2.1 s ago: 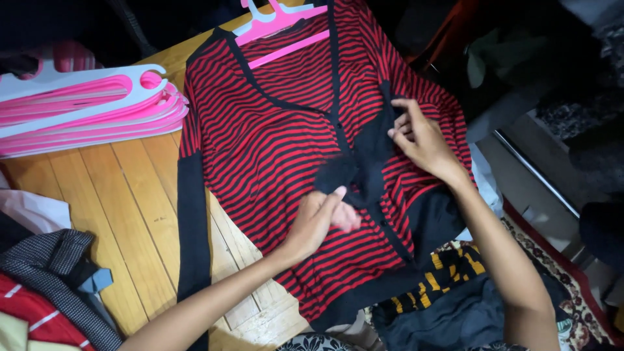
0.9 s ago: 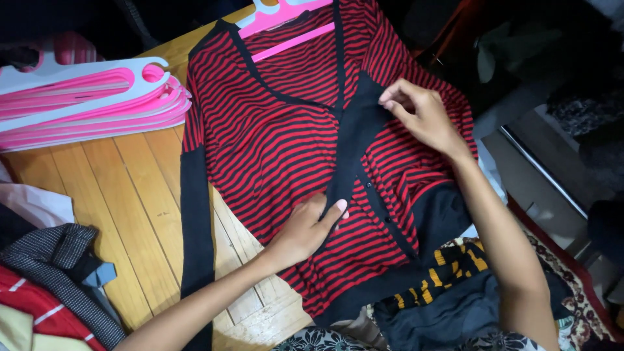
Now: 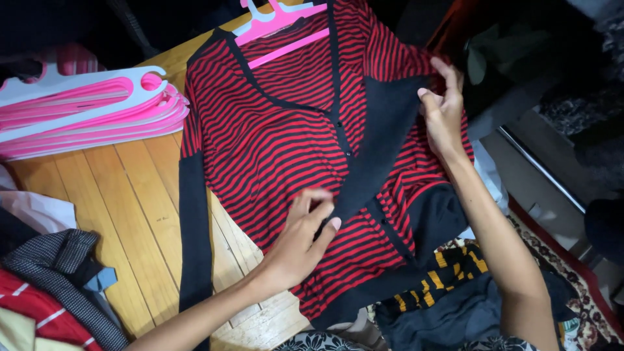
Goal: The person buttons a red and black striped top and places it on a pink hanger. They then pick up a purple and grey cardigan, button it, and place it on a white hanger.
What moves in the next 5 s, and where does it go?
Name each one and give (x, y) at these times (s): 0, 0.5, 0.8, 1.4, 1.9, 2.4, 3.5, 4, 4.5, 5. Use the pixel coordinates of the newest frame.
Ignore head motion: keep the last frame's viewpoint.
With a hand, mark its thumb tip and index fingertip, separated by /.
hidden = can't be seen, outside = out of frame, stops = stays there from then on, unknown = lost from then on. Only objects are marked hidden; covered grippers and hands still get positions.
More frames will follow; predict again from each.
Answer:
red and black striped cardigan: (327, 151) (327, 153) (333, 154) (344, 167) (345, 172) (340, 169) (343, 172) (336, 166) (334, 166) (339, 168)
left hand: (336, 218)/(333, 222) (331, 221)/(323, 203) (406, 297)/(386, 270) (388, 296)/(392, 291) (361, 272)/(390, 255) (367, 300)/(402, 296) outside/(374, 348) (360, 306)/(373, 295) (358, 311)/(374, 298) (351, 326)/(369, 322)
right hand: (422, 90)/(432, 60) (432, 133)/(429, 128) (437, 223)/(439, 196) (558, 192)/(556, 207) (481, 240)/(503, 190) (526, 188)/(522, 169) (520, 194)/(526, 188) (493, 223)/(499, 210) (480, 218)/(466, 222) (458, 230)/(450, 218)

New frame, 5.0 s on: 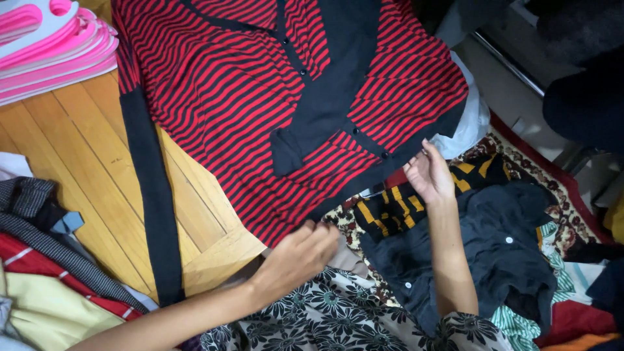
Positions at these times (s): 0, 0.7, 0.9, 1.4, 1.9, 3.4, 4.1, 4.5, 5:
red and black striped cardigan: (287, 85) (287, 83) (286, 85) (294, 82) (278, 82) (301, 77) (299, 82) stops
left hand: (311, 238)/(329, 233) (318, 262)/(309, 262) (282, 238)/(273, 234) (183, 202)/(157, 198) (143, 187)/(148, 193) (171, 72)/(175, 73) (152, 25)/(149, 26) (149, 19)/(142, 30) outside
right hand: (421, 140)/(414, 130) (443, 149)/(462, 150) (415, 128)/(435, 131) (228, 163)/(224, 155) (176, 189)/(179, 189) (255, 126)/(243, 106) (312, 93)/(307, 75) (325, 94)/(319, 90) (328, 103)/(321, 94)

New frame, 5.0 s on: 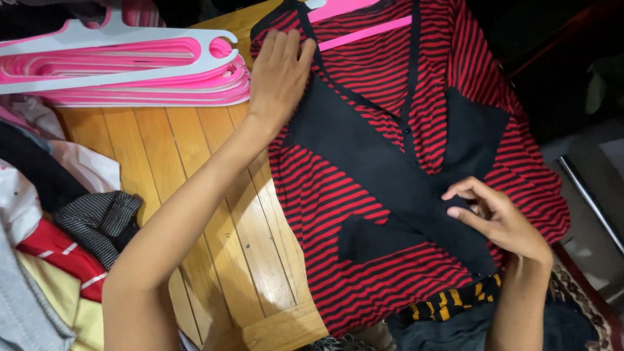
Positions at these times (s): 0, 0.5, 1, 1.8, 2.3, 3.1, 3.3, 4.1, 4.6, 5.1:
red and black striped cardigan: (398, 162) (397, 159) (394, 160) (376, 141) stops
purple and grey cardigan: (24, 307) (24, 307) (24, 307) (24, 307) (24, 307) (24, 307) (24, 307) outside (25, 333) (91, 297)
left hand: (298, 53)/(304, 47) (382, 210)/(377, 204) (388, 258)/(390, 258) (361, 229)/(352, 183) (334, 260)/(316, 205) (32, 337)/outside outside outside outside (47, 314)/(7, 270)
right hand: (451, 211)/(445, 200) (451, 211)/(450, 188) (487, 236)/(474, 220) (401, 208)/(402, 168) (344, 218)/(332, 177) (87, 301)/(56, 279) (7, 312)/outside outside (24, 274)/(24, 239) (154, 228)/(151, 230)

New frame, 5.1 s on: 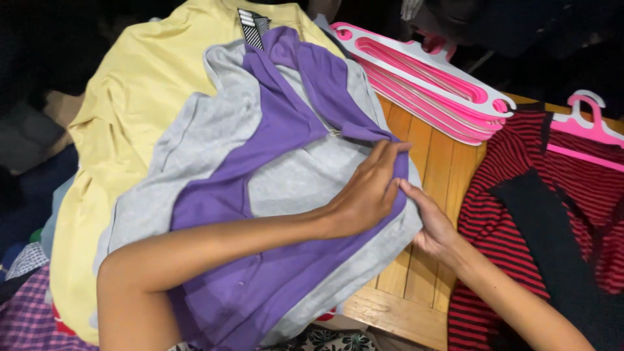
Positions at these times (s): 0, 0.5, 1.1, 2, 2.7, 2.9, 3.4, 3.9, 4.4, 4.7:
purple and grey cardigan: (268, 195) (364, 205) (404, 233) (405, 233) (434, 227) (429, 223) (421, 227) (428, 216) (420, 218) (420, 216)
left hand: (395, 181)/(412, 145) (476, 202)/(503, 164) (388, 198)/(403, 181) (382, 228)/(371, 195) (367, 105)/(375, 109) (386, 134)/(374, 124) (371, 217)/(398, 194) (381, 167)/(390, 159) (411, 190)/(413, 183) (414, 190)/(412, 189)
right hand: (403, 181)/(390, 181) (472, 185)/(472, 179) (521, 159)/(525, 169) (463, 241)/(476, 223) (560, 180)/(551, 176) (524, 183)/(513, 175) (482, 237)/(486, 216) (511, 197)/(532, 190) (420, 193)/(424, 185) (422, 191)/(423, 189)

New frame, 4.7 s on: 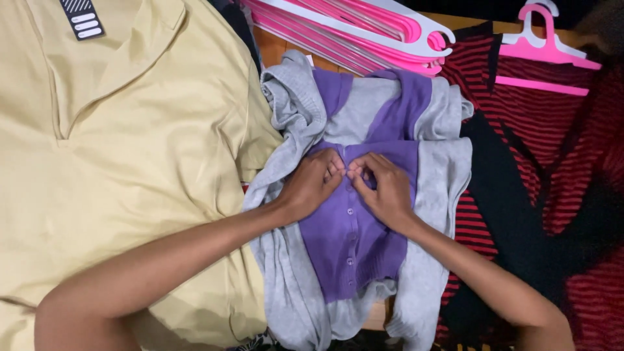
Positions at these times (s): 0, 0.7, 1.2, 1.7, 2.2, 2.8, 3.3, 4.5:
left hand: (342, 174)/(341, 172) (349, 174)/(342, 176) (345, 171)/(348, 172) (349, 173)/(353, 169) (347, 161)/(344, 161) (354, 177)/(350, 167) (349, 177)/(345, 181) (349, 177)/(350, 174)

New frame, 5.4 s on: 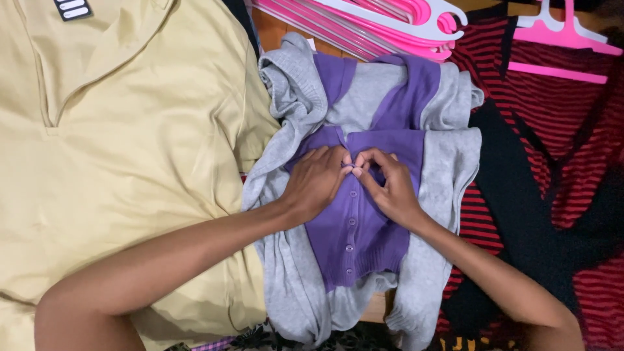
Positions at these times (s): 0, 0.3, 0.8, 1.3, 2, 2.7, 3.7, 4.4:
left hand: (351, 167)/(345, 165) (351, 166)/(343, 166) (348, 161)/(345, 160) (328, 115)/(327, 111) (347, 171)/(341, 167) (351, 171)/(348, 168) (355, 165)/(349, 166) (351, 165)/(346, 167)
right hand: (353, 170)/(355, 166) (347, 177)/(352, 168) (350, 173)/(353, 164) (355, 172)/(369, 140) (364, 159)/(355, 152) (358, 164)/(358, 156) (359, 159)/(361, 158) (361, 159)/(361, 159)

